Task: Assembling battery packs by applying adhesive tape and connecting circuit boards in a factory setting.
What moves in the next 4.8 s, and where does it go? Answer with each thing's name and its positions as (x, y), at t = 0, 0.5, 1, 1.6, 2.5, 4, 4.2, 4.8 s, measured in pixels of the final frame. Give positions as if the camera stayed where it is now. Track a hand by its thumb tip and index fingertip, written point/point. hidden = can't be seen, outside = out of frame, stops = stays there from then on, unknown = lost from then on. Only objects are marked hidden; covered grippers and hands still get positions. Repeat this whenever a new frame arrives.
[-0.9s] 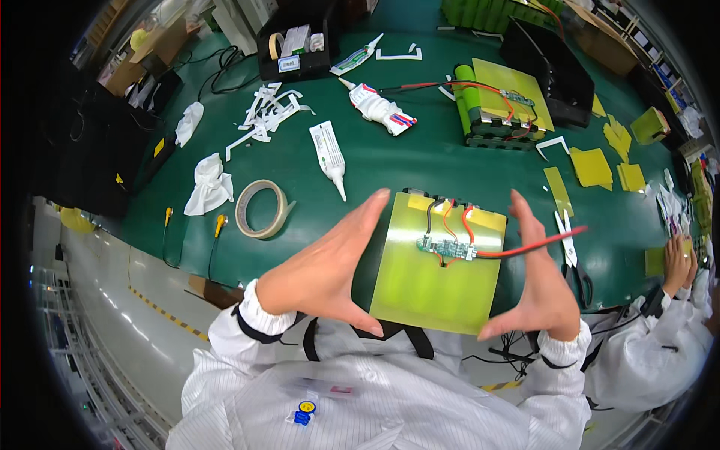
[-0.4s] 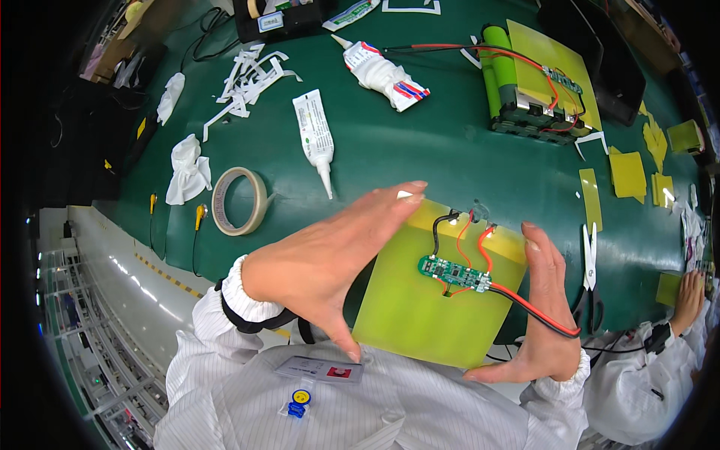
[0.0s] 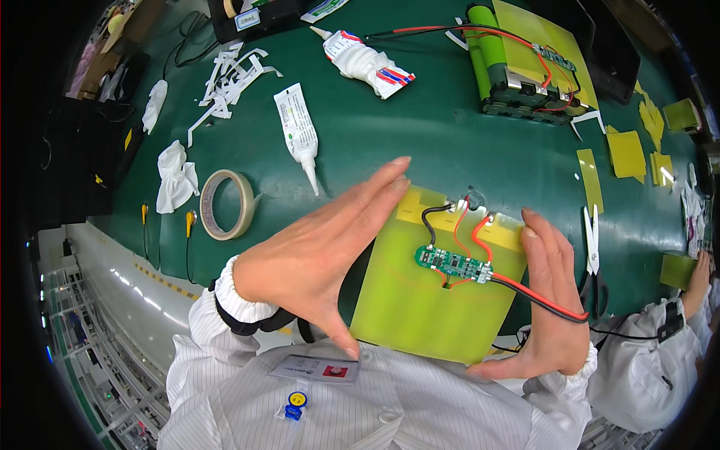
battery pack with yellow-green cover, circuit board and red wire: (440, 276) (449, 268) (440, 266) (419, 216) (409, 214) (413, 224) (419, 226) (404, 216)
left hand: (355, 357)/(404, 178) (372, 344)/(423, 164) (371, 322)/(400, 167) (367, 286)/(363, 129) (349, 299)/(358, 147) (367, 300)/(364, 155) (369, 299)/(370, 157) (358, 296)/(361, 153)
right hand: (477, 357)/(528, 226) (493, 351)/(529, 211) (490, 320)/(508, 189) (493, 276)/(461, 119) (477, 275)/(438, 132) (485, 293)/(442, 155) (489, 289)/(450, 151) (481, 277)/(440, 149)

